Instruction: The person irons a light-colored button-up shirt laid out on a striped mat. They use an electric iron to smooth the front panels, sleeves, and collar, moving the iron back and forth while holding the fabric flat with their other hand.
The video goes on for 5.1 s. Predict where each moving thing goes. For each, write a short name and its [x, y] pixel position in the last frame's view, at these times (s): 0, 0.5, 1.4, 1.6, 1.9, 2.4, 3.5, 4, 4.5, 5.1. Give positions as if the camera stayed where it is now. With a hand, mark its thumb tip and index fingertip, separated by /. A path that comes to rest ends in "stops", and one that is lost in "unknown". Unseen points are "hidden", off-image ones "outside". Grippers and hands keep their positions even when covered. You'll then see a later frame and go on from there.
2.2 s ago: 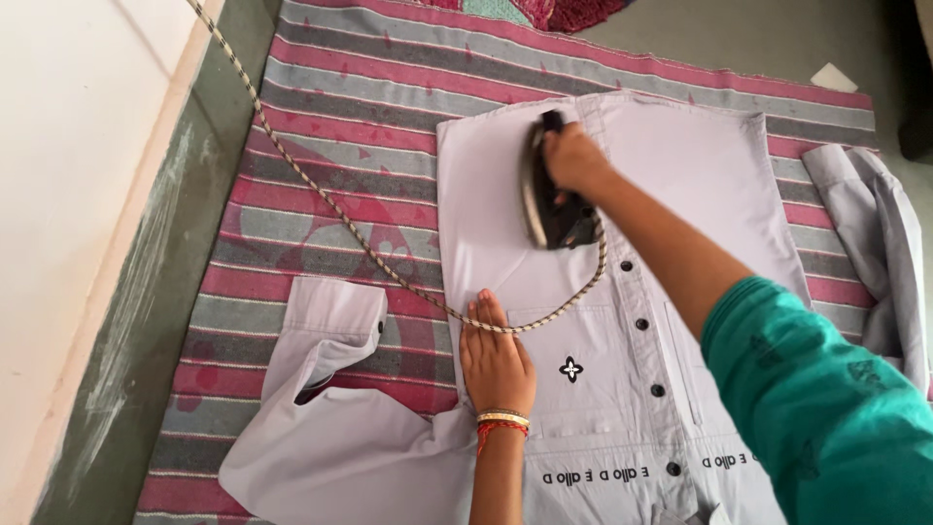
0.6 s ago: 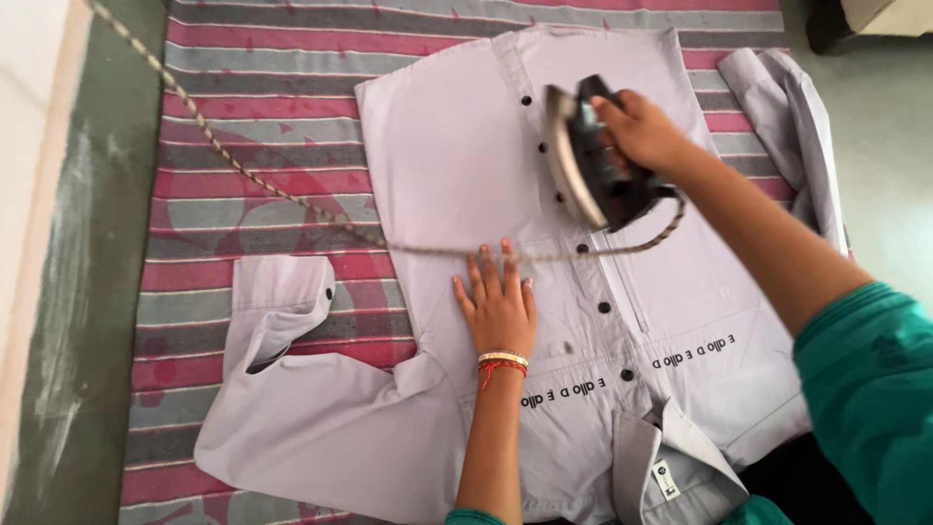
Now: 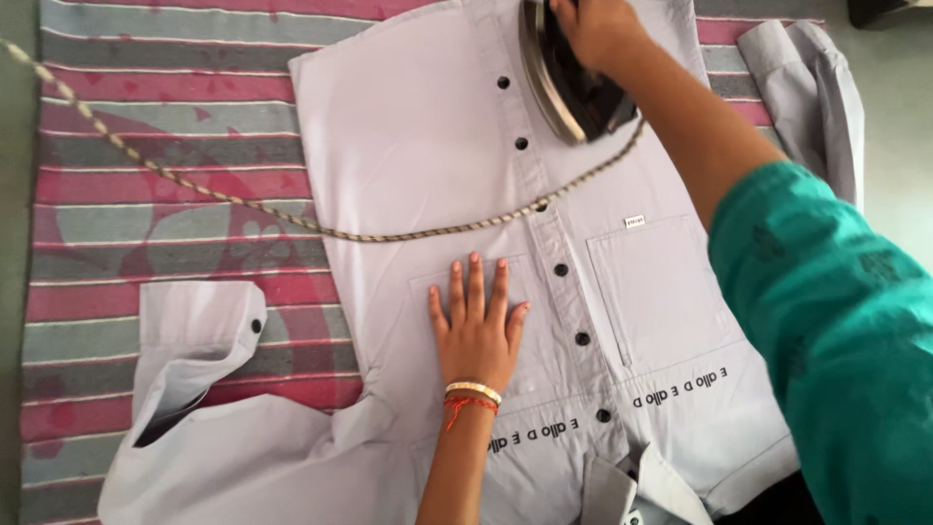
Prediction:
black electric iron: [656, 125] [672, 84] [604, 88] [585, 89] [590, 90] [600, 90] [570, 67] [605, 81] [635, 93] [717, 66]
left hand: [526, 306]/[502, 260] [525, 309]/[503, 265] [527, 312]/[506, 267] [529, 311]/[508, 266] [529, 310]/[507, 265] [531, 311]/[509, 266] [535, 307]/[512, 262] [535, 308]/[512, 263] [537, 311]/[512, 264] [547, 199]/[529, 151]

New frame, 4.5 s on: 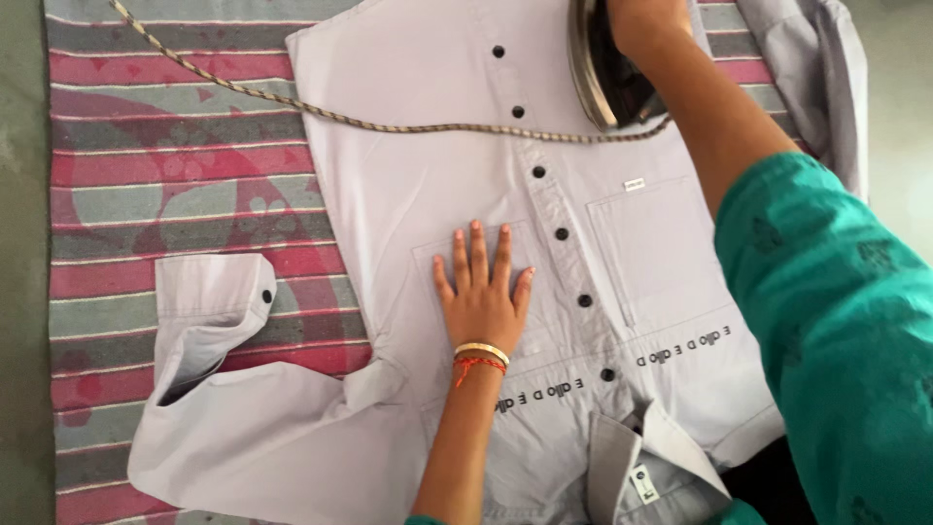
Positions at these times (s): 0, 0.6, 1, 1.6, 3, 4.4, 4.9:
black electric iron: [617, 61] [697, 32] [697, 141] [720, 391] [682, 417] [678, 384] [734, 427]
left hand: [527, 273]/[501, 228] [533, 165]/[514, 118] [536, 189]/[510, 150] [549, 374]/[528, 334] [539, 390]/[515, 350] [547, 399]/[520, 359] [546, 397]/[519, 357]
right hand: outside outside [703, 75]/[730, 86] [702, 351]/[726, 335] [655, 400]/[671, 371] [644, 376]/[660, 343] [716, 433]/[719, 393]

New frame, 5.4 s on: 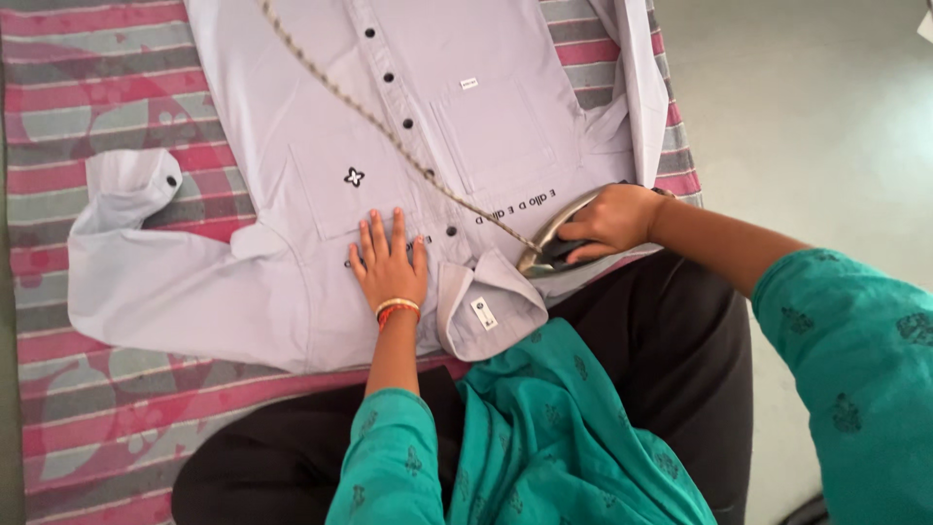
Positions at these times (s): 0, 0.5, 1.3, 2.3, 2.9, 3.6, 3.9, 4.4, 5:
black electric iron: [583, 233] [548, 123] [594, 220] [500, 143] [519, 236] [517, 197] [428, 192] [353, 192] [350, 237]
left hand: [419, 241]/[396, 210] [418, 243]/[395, 212] [420, 240]/[397, 211] [421, 242]/[397, 212] [426, 251]/[401, 215] [287, 249]/[288, 252] [257, 222]/[222, 215] [264, 237]/[248, 238] [238, 229]/[231, 225]
right hand: [572, 261]/[569, 235] [531, 83]/[558, 88] [610, 173]/[617, 195] [474, 103]/[495, 106] [485, 218]/[503, 207] [464, 216]/[481, 185] [383, 214]/[400, 193] [311, 178]/[345, 171] [300, 231]/[334, 216]

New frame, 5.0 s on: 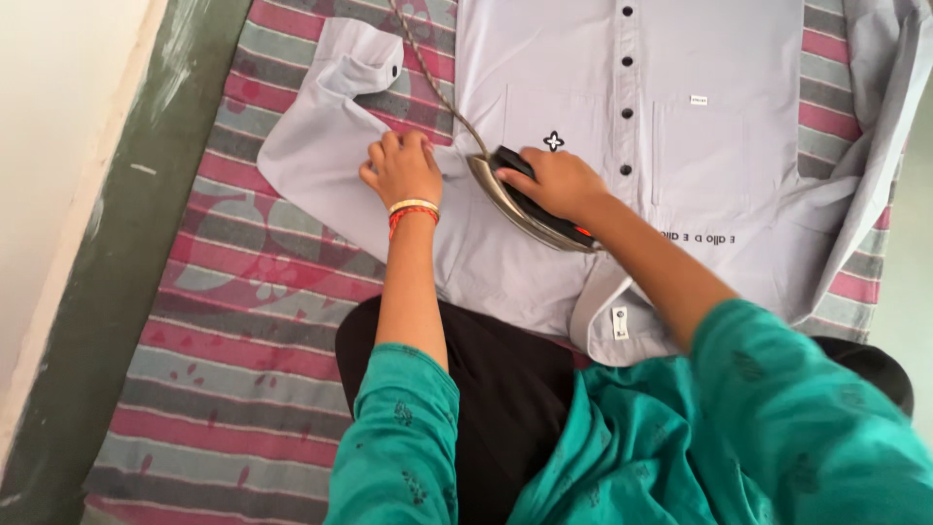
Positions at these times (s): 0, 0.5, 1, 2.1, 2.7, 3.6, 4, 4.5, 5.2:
black electric iron: [535, 201] [513, 288] [526, 256] [550, 244] [511, 301] [527, 272] [588, 150] [533, 124] [550, 171]
left hand: [428, 148]/[423, 143] [409, 155]/[409, 144] [416, 149]/[418, 141] [427, 151]/[424, 144] [432, 151]/[427, 140] [432, 139]/[417, 118] [450, 151]/[447, 150] [461, 158]/[451, 159] [456, 158]/[450, 158]
right hand: [498, 176]/[525, 175] [478, 298]/[494, 275] [485, 251]/[504, 238] [510, 244]/[526, 230] [474, 312]/[483, 287] [493, 271]/[514, 260] [583, 88]/[591, 123] [507, 69]/[531, 97] [517, 138]/[539, 145]

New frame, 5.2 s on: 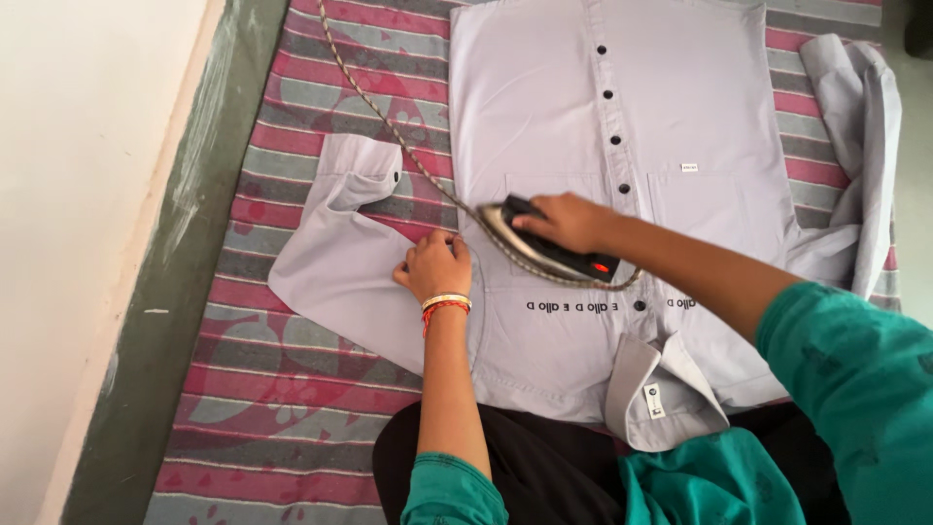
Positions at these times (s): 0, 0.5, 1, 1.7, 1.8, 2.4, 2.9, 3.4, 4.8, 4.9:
black electric iron: [551, 245] [540, 232] [520, 176] [521, 189] [523, 209] [560, 221] [581, 202] [583, 311] [734, 211] [752, 219]
left hand: [458, 240]/[452, 240] [461, 243]/[455, 236] [465, 246]/[460, 234] [463, 245]/[461, 233] [462, 245]/[458, 233] [457, 244]/[451, 238] [462, 241]/[451, 238] [493, 279]/[455, 242] [636, 286]/[611, 237] [637, 286]/[612, 237]
right hand: [516, 219]/[536, 220] [503, 207]/[529, 210] [489, 137]/[514, 150] [487, 166]/[506, 171] [489, 191]/[507, 191] [530, 186]/[551, 198] [576, 149]/[591, 172] [575, 251]/[588, 270] [739, 156]/[749, 178] [759, 162]/[770, 186]

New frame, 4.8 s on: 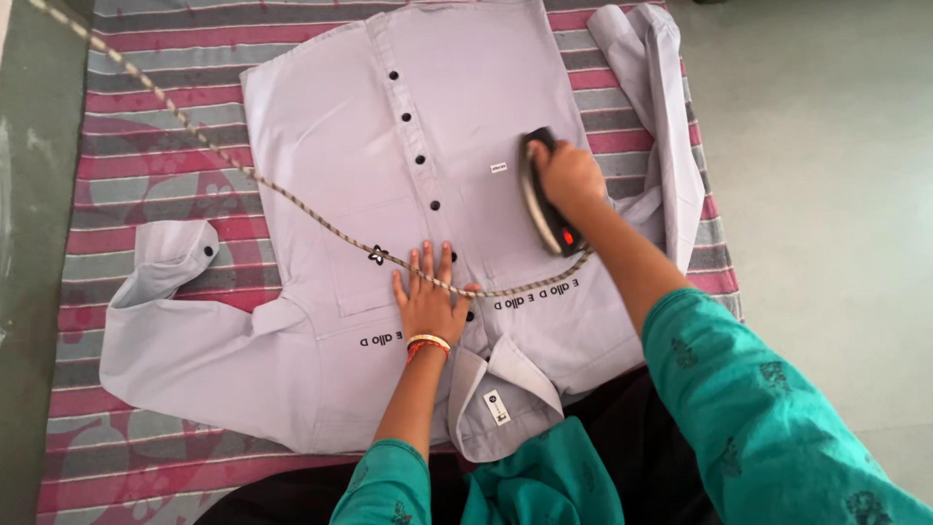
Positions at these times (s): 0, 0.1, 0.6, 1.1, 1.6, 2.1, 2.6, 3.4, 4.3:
black electric iron: [553, 193] [571, 196] [586, 300] [550, 278] [561, 321] [602, 332] [604, 227] [550, 269] [531, 298]
left hand: [477, 285]/[444, 245] [477, 285]/[444, 245] [477, 279]/[446, 246] [477, 278]/[449, 246] [475, 278]/[448, 246] [480, 280]/[447, 244] [481, 283]/[450, 245] [453, 277]/[429, 251] [446, 275]/[437, 253]
right hand: [533, 143]/[559, 159] [553, 144]/[579, 162] [558, 259]/[585, 269] [517, 248]/[543, 251] [530, 325]/[532, 303] [574, 345]/[590, 323] [580, 202]/[599, 206] [515, 253]/[538, 249] [492, 281]/[522, 276]

